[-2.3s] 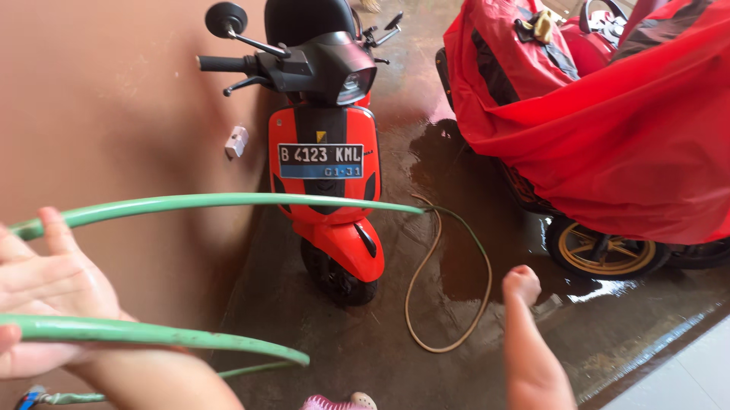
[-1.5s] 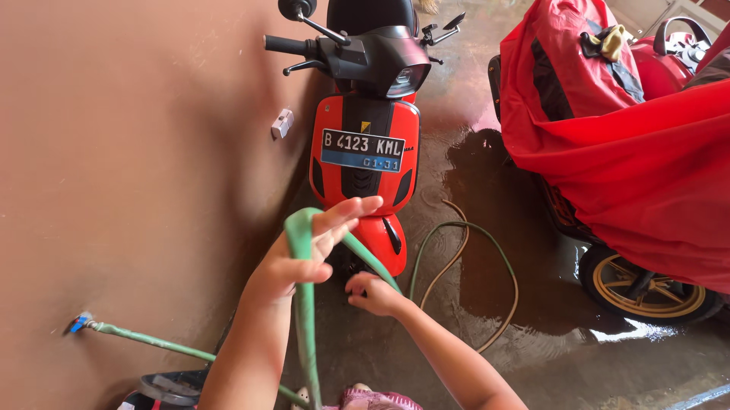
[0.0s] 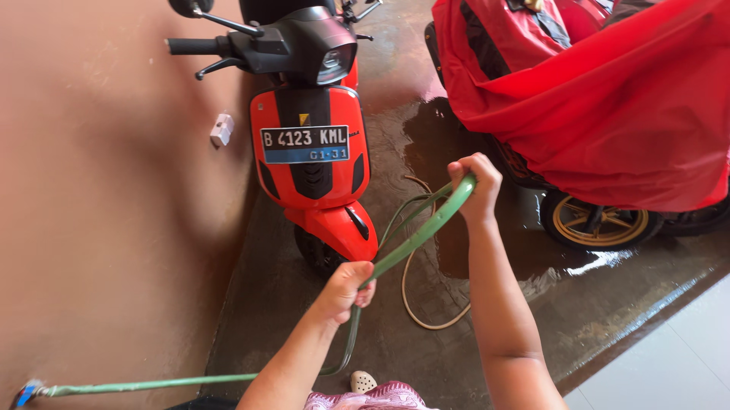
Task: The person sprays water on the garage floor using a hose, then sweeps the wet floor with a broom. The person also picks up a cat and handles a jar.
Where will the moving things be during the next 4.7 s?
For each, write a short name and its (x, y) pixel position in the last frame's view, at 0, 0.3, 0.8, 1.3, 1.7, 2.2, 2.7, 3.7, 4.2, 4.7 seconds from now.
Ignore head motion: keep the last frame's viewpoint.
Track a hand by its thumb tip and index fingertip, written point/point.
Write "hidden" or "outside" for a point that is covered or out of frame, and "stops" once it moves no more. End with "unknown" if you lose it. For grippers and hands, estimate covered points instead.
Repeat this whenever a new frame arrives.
green and beige garden hose: (416, 237) (401, 259) (249, 240) (377, 297) (350, 245) (332, 289) (324, 257) (389, 248) (382, 236) (314, 263)
left hand: (367, 265)/(370, 288) (382, 287)/(427, 300) outside (350, 185)/(374, 197) (379, 207)/(399, 203) (322, 229)/(370, 262) (304, 284)/(357, 270) (366, 179)/(411, 203) (395, 247)/(414, 233) (265, 214)/(335, 217)
right hand: (451, 157)/(460, 167) (410, 190)/(413, 192) (479, 249)/(482, 254) (415, 230)/(416, 204) (415, 240)/(443, 213) (398, 199)/(411, 197) (374, 232)/(374, 226) (412, 334)/(398, 287) (452, 199)/(412, 208) (326, 308)/(324, 299)

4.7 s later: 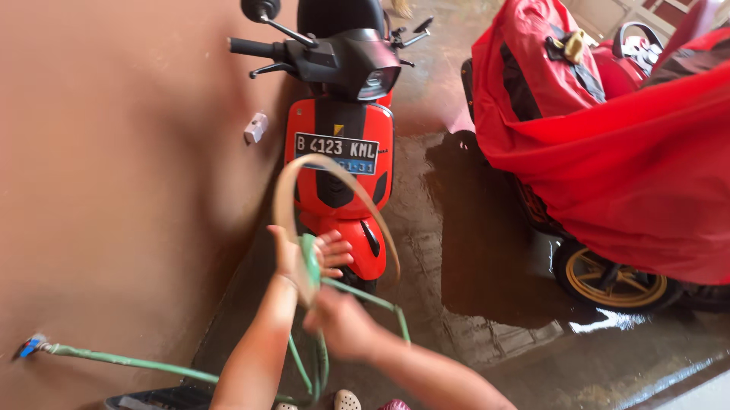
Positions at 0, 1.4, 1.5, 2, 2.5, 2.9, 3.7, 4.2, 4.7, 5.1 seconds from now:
green and beige garden hose: (310, 279) (165, 337) (160, 347) (174, 352) (168, 351) (184, 351) (176, 345) (194, 345) (179, 351) (183, 344)
left hand: (269, 225)/(337, 236) (156, 344)/(181, 327) (143, 354)/(164, 334) (144, 367)/(113, 381) (142, 365)/(132, 382) (154, 365)/(161, 387) (156, 380)/(155, 405) (153, 381)/(132, 393) (172, 375)/(161, 377) (163, 364)/(167, 372)
right hand: (316, 326)/(315, 316) (183, 312)/(138, 293) (162, 319)/(127, 307) (144, 328)/(125, 312) (146, 336)/(152, 317) (158, 322)/(159, 313) (172, 325)/(166, 307) (237, 322)/(239, 308) (267, 374)/(276, 368) (258, 355)/(257, 363)

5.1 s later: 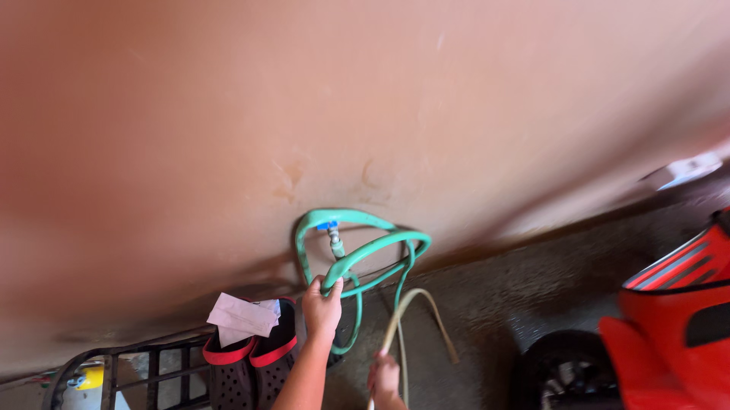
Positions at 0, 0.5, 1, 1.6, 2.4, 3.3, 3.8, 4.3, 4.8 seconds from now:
green and beige garden hose: (359, 268) (329, 244) (381, 222) (395, 240) (344, 263) (341, 267) (340, 266) (323, 258) (323, 258)
left hand: (340, 277)/(333, 283) (328, 254)/(299, 206) (390, 200)/(369, 186) (377, 232)/(352, 209) (316, 251)/(287, 252) (303, 254)/(291, 266) (301, 255)/(288, 266) (373, 256)/(362, 257) outside
right hand: (382, 346)/(374, 350) (398, 155)/(384, 155) (338, 279)/(348, 247) (324, 269)/(333, 260) (369, 240)/(373, 229) (365, 227)/(367, 204) (354, 244)/(353, 220) (440, 299)/(452, 284) outside

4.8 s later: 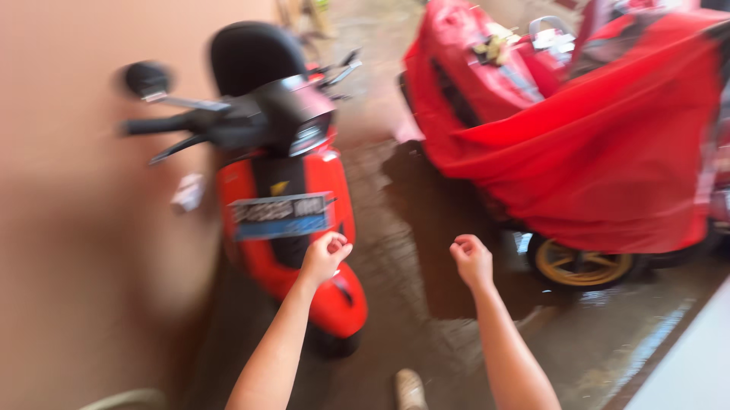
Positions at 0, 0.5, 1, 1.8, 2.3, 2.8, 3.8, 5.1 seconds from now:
short stick hand broom: hidden (293, 34) (293, 34) (293, 34) (293, 34) (293, 34) (383, 19) (505, 81)
left hand: (347, 250)/(342, 247) (376, 205)/(377, 207) (376, 137)/(377, 139) (332, 78)/(332, 81) (314, 51)/(312, 55) (303, 34)/(296, 35) (358, 30)/(360, 29) (507, 63)/(510, 62)
right hand: (454, 248)/(459, 242) (458, 200)/(460, 197) (437, 138)/(437, 138) (376, 46)/(374, 47) (368, 32)/(368, 34) (339, 21)/(339, 23) (362, 35)/(361, 41) (482, 81)/(493, 91)

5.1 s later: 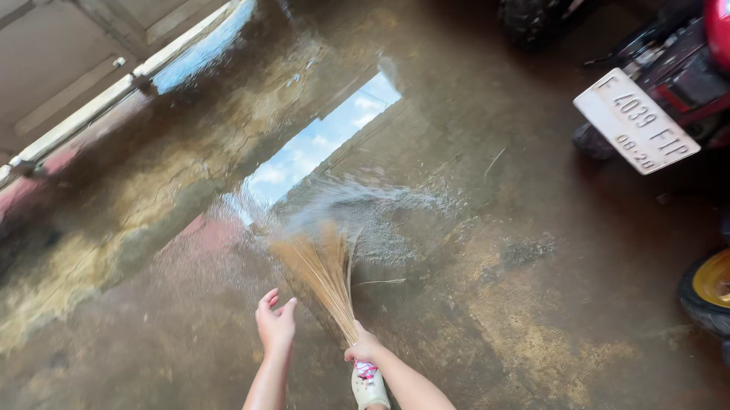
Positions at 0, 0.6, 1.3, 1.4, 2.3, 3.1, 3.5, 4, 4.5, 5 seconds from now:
short stick hand broom: (328, 290) (438, 256) (437, 270) (419, 260) (385, 184) (397, 189) (273, 91) (265, 108) (366, 163) (328, 183)
left hand: (293, 300)/(275, 290) (264, 265)/(260, 253) (246, 189)/(248, 181) (246, 184)/(248, 177) (233, 137)/(237, 131) (212, 121)/(219, 118) (226, 102)/(231, 99) (233, 119)/(237, 114) (233, 102)/(237, 98) (341, 138)/(350, 144)
right hand: (345, 357)/(356, 316) (390, 272)/(395, 273) (396, 266)/(403, 275) (378, 254)/(380, 263) (340, 196)/(349, 200) (369, 173)/(369, 177) (281, 143)/(290, 126) (270, 148)/(276, 130) (322, 173)/(342, 171) (313, 253)/(338, 248)

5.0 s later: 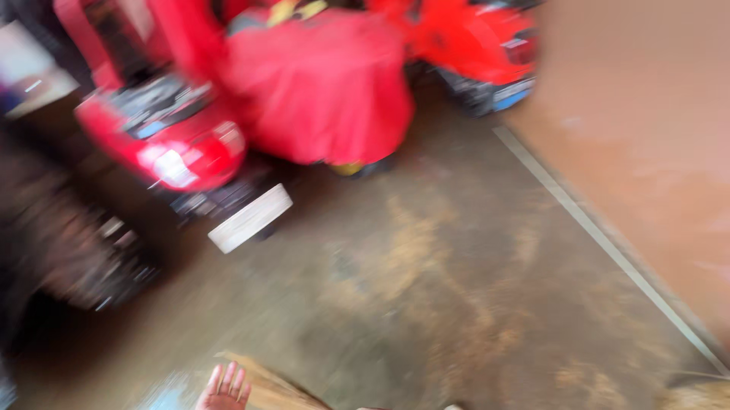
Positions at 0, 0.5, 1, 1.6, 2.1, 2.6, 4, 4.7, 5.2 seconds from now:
short stick hand broom: (274, 387) (579, 349) (688, 392) (627, 298) (637, 263) hidden hidden hidden hidden
left hand: (212, 364)/(222, 349) (457, 272)/(460, 266) (571, 264)/(575, 264) (572, 245)/(564, 246) (543, 213)/(531, 216) (525, 162)/(515, 165) outside outside outside
right hand: (372, 409)/(364, 372) (558, 358)/(554, 351) outside/(729, 378) (668, 272)/(660, 289) (665, 241)/(682, 264) (634, 180)/(635, 185) outside outside outside

